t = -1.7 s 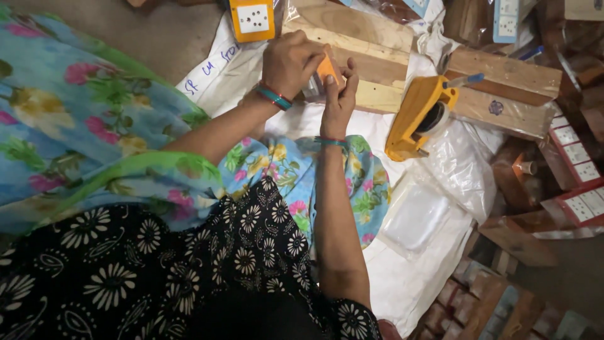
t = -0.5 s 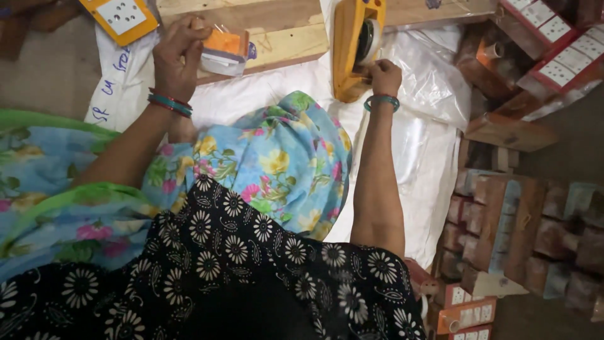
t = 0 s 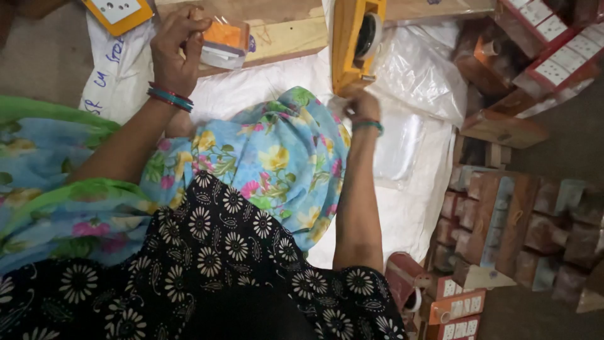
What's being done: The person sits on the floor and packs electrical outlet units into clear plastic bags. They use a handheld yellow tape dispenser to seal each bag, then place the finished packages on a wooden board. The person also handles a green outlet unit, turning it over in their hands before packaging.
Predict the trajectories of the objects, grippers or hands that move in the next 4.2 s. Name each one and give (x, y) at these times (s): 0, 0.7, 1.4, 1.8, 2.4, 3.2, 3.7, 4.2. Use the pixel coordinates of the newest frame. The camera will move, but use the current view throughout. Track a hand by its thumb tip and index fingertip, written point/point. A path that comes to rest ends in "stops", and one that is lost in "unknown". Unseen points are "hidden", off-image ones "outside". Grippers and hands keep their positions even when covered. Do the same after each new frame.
small orange-brown outlet box in clear plastic bag: (225, 43) (226, 39) (233, 43) (234, 34) (239, 33) (225, 45) (232, 40) (229, 38)
left hand: (197, 32)/(203, 25) (213, 33)/outside (220, 31)/outside (218, 25)/outside (238, 74)/(226, 20) (217, 60)/(203, 22) (225, 56)/(210, 31) (224, 57)/(215, 18)
right hand: (353, 91)/(352, 92) (219, 15)/(219, 14) (257, 39)/(265, 35) (241, 60)/(253, 39) (265, 45)/(258, 44) (343, 48)/(333, 43) (386, 62)/(382, 61) (378, 93)/(377, 98)

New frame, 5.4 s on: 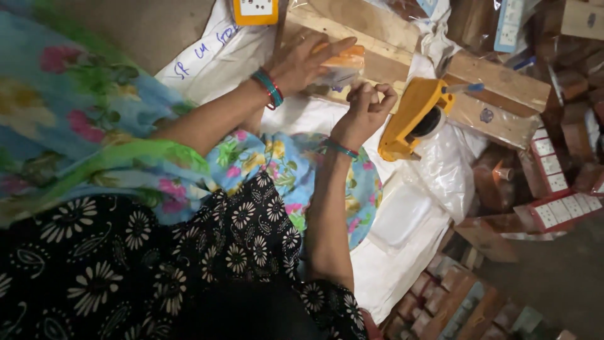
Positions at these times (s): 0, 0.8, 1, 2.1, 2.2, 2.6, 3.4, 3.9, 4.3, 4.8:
small orange-brown outlet box in clear plastic bag: (340, 62) (315, 43) (342, 65) (348, 85) (350, 84) (360, 87) (351, 80) stops
green-faced outlet box with brown sides: hidden hidden hidden hidden hidden outside outside (377, 88) (369, 111) (354, 124)
left hand: (324, 74)/(345, 41) (329, 44)/(335, 40) (330, 78)/(349, 42) (326, 89)/(349, 82) (326, 87)/(348, 78) (341, 105)/(360, 97) outside (347, 96)/(360, 61) (362, 145)/(373, 68) (372, 123)/(372, 80)
right hand: (368, 87)/(377, 91) (319, 107)/(334, 110) (354, 96)/(364, 105) (350, 90)/(361, 102) (348, 99)/(359, 107) (349, 93)/(358, 94) (361, 84)/(362, 78) (391, 128)/(388, 100) (386, 131)/(371, 108) (376, 126)/(349, 106)

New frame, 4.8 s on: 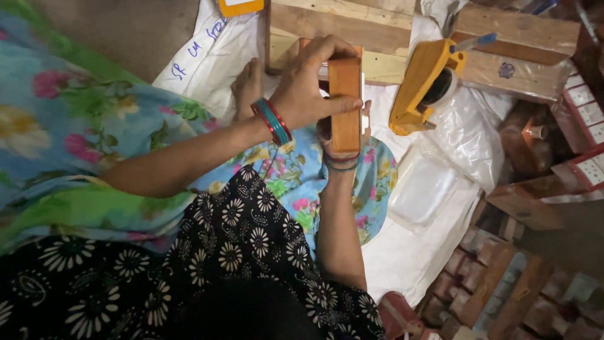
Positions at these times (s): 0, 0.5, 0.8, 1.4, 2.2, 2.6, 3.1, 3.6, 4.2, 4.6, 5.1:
small orange-brown outlet box in clear plastic bag: (326, 52) (326, 52) (326, 52) (326, 52) (326, 52) (326, 52) (328, 64) (324, 57) (303, 10) (293, 9) (293, 4)
green-faced outlet box with brown sides: (345, 104) (334, 107) (334, 100) (337, 87) (341, 103) (425, 66) (403, 67) (390, 72) (367, 54) (360, 54) (359, 47)
left hand: (357, 101)/(351, 55) (342, 63)/(344, 57) (335, 55)/(343, 55) (343, 79)/(343, 49) (341, 68)/(358, 57) (313, 71)/(322, 15) (302, 73)/(314, 38) (302, 64)/(308, 29) (286, 35)/outside (284, 33)/outside (286, 35)/outside
right hand: (372, 104)/(343, 85) (358, 110)/(336, 99) (358, 109)/(343, 89) (327, 109)/(366, 77) (365, 109)/(353, 88) (419, 80)/(459, 64) (386, 73)/(426, 50) (381, 81)/(415, 66) (362, 76)/(390, 54) (346, 78)/(381, 56) (348, 71)/(383, 48)

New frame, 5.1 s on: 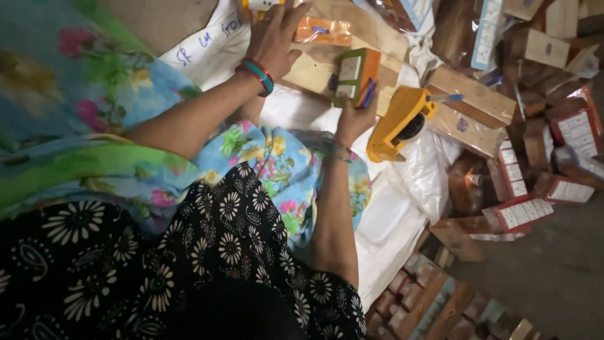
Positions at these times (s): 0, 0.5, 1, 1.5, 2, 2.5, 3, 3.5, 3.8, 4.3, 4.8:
small orange-brown outlet box in clear plastic bag: (323, 31) (322, 34) (323, 44) stops
green-faced outlet box with brown sides: (357, 77) (377, 80) (344, 102) (331, 107) (336, 110) (338, 112) (339, 114) stops
left hand: (299, 54)/(304, 7) (310, 49)/(299, 4) (335, 110)/(354, 52) (337, 81)/(348, 58) (339, 80)/(339, 66) (347, 122)/(356, 76) (347, 99)/(356, 71) (342, 74)/(348, 61) (342, 77)/(349, 64) (348, 84)/(353, 70) (349, 82)/(360, 71)
right hand: (344, 96)/(378, 82) (350, 98)/(381, 86) (365, 124)/(353, 110) (355, 121)/(332, 113) (361, 118)/(320, 114) (362, 128)/(338, 118) (363, 124)/(339, 115) (368, 125)/(326, 118) (369, 126)/(330, 124) (360, 127)/(334, 123) (351, 132)/(353, 118)

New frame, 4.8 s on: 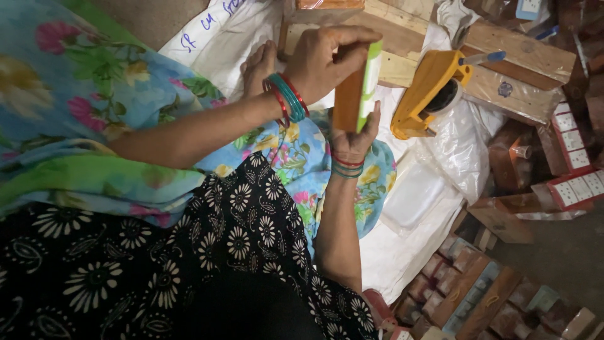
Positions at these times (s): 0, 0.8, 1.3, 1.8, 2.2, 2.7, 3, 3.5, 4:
green-faced outlet box with brown sides: (357, 88) (409, 64) (376, 83) (377, 83) (377, 80) (342, 88) (343, 92) (346, 98) (360, 82)
left hand: (362, 49)/(376, 34) (342, 11)/outside (339, 11)/outside (341, 15)/outside (344, 38)/(356, 14) (347, 75)/(362, 35) (351, 66)/(368, 42) (346, 61)/(357, 54) (338, 64)/(343, 48)
right hand: (367, 107)/(370, 91) (384, 90)/(417, 78) (370, 100)/(399, 84) (368, 99)/(397, 84) (371, 94)/(398, 80) (350, 112)/(379, 80) (357, 115)/(379, 82) (378, 112)/(378, 85) (375, 103)/(388, 85)

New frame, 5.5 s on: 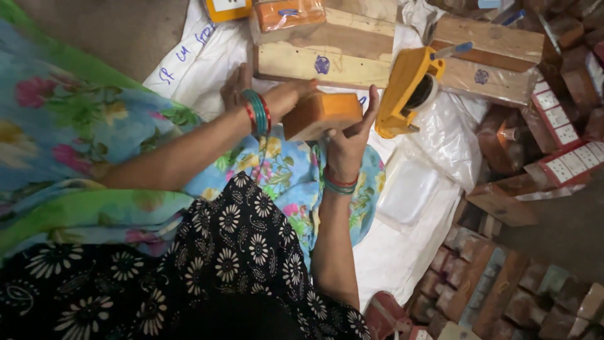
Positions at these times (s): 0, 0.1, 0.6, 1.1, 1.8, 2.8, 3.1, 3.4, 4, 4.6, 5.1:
green-faced outlet box with brown sides: (323, 115) (326, 112) (321, 111) (337, 116) (332, 122) (331, 104) (337, 96) (361, 93) (345, 93) (343, 94) (343, 100)
left hand: (320, 90)/(329, 93) (326, 84)/(331, 96) (326, 102)/(338, 85) (321, 106)/(345, 88) (333, 115)/(346, 67) (321, 100)/(339, 61) (314, 90)/(336, 35) (309, 56)/(324, 8) (311, 57)/(327, 16) (313, 65)/(325, 30) (327, 94)/(339, 53)
right hand: (329, 128)/(375, 88) (329, 128)/(375, 87) (321, 126)/(367, 84) (345, 124)/(374, 91) (357, 132)/(354, 88) (362, 123)/(353, 89) (351, 114)/(353, 98) (359, 110)/(387, 103) (349, 103)/(375, 93) (343, 104)/(369, 91) (366, 115)/(346, 102)

